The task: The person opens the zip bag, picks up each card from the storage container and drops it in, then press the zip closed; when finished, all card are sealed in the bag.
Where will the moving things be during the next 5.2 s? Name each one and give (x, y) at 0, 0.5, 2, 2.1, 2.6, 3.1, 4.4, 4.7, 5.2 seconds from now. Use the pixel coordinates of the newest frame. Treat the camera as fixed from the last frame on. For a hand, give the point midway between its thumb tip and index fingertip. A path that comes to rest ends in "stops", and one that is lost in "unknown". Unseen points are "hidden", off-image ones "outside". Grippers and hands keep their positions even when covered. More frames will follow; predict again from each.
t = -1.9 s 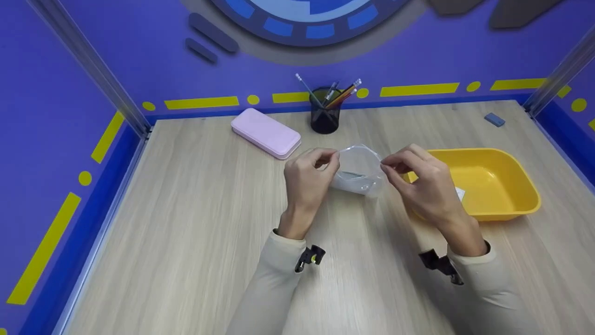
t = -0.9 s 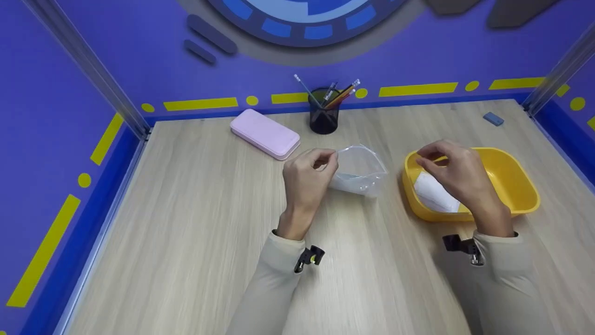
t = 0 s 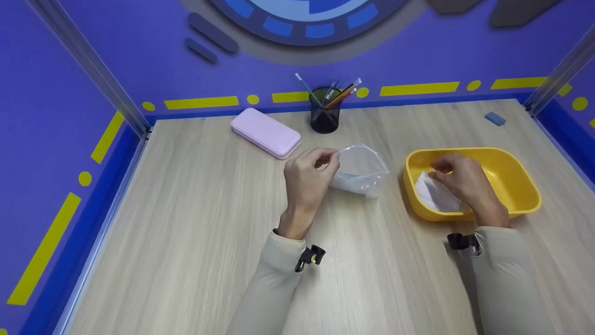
white translucent card: (436, 191) (435, 191) (441, 183) (441, 179) (436, 160) (420, 143) (388, 148) (380, 153) (368, 160)
right hand: (433, 175) (430, 183) (442, 165) (444, 160) (446, 149) (447, 143) (428, 154) (418, 159) (400, 165)

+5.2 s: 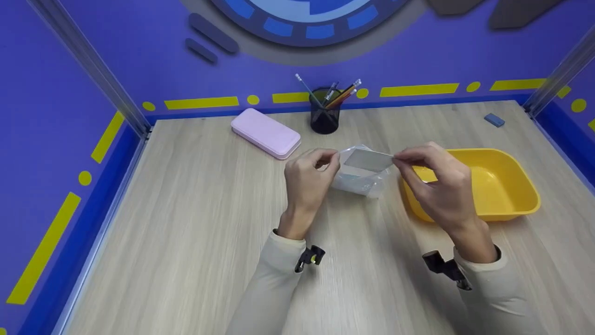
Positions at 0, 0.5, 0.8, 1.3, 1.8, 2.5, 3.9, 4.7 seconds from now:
right hand: (400, 166) (389, 170) (387, 171) (387, 173) (393, 171) (422, 159) (423, 182) (423, 191)

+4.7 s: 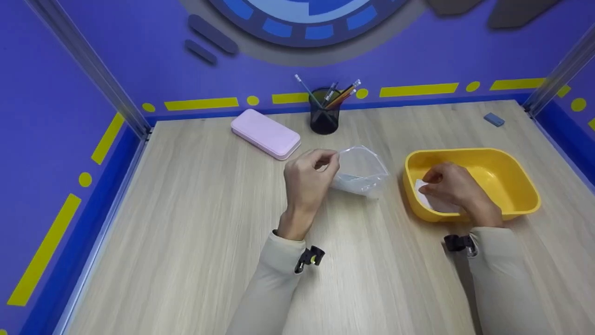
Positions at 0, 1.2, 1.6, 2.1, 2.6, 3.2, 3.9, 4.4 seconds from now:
white translucent card: (436, 196) (443, 187) (439, 175) (429, 156) (411, 146) (398, 144) (374, 156) (364, 165)
right hand: (423, 191) (436, 169) (441, 158) (448, 148) (446, 149) (441, 150) (412, 164) (392, 170)

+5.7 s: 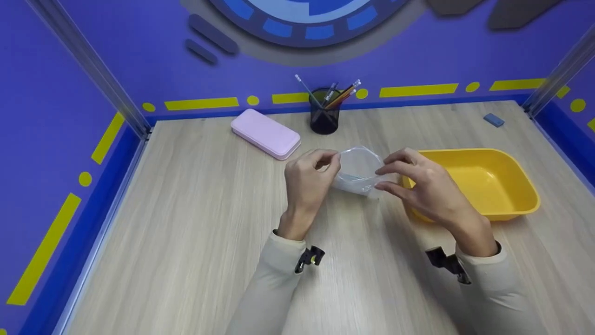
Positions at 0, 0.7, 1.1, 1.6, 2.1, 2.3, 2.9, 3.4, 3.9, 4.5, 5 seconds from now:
clear plastic zip bag: (358, 173) (369, 180) (377, 184) (381, 186) (378, 185) (375, 184) (371, 198) (368, 197) (367, 202) (360, 199) (358, 198)
left hand: (339, 159) (350, 162) (353, 161) (350, 161) (351, 162) (352, 163) (372, 176) (373, 179) (373, 180) (367, 175) (357, 169)
right hand: (382, 184) (401, 170) (408, 161) (415, 159) (415, 160) (409, 162) (382, 179) (381, 181) (378, 184) (384, 181) (389, 179)

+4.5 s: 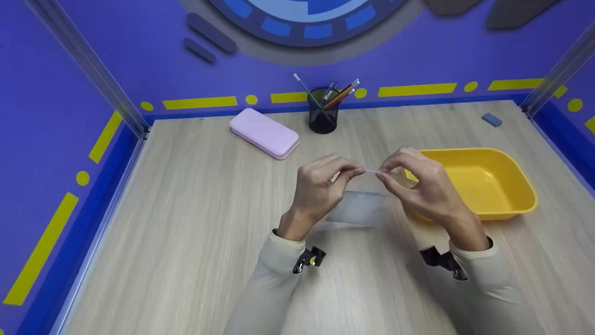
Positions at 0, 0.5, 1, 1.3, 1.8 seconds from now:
left hand: (366, 174) (356, 168) (345, 162) (338, 159) (335, 157)
right hand: (383, 180) (387, 178) (392, 176) (395, 175) (397, 175)

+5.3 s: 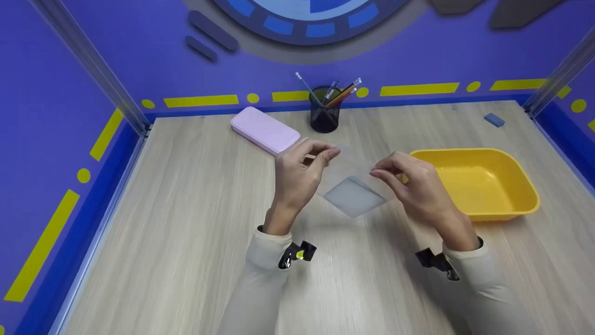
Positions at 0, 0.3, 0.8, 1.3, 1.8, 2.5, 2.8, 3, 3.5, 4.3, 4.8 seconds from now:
clear plastic zip bag: (353, 181) (354, 182) (356, 182) (359, 178) (363, 159) (366, 148) (358, 148) (350, 153) (337, 166) (334, 177) (333, 180)
left hand: (339, 155) (338, 154) (339, 153) (340, 151) (320, 143) (331, 158) (327, 159) (321, 162) (314, 171) (314, 184) (315, 188)
right hand: (378, 178) (379, 178) (379, 179) (379, 177) (394, 164) (395, 153) (391, 153) (382, 162) (362, 176) (360, 186) (361, 189)

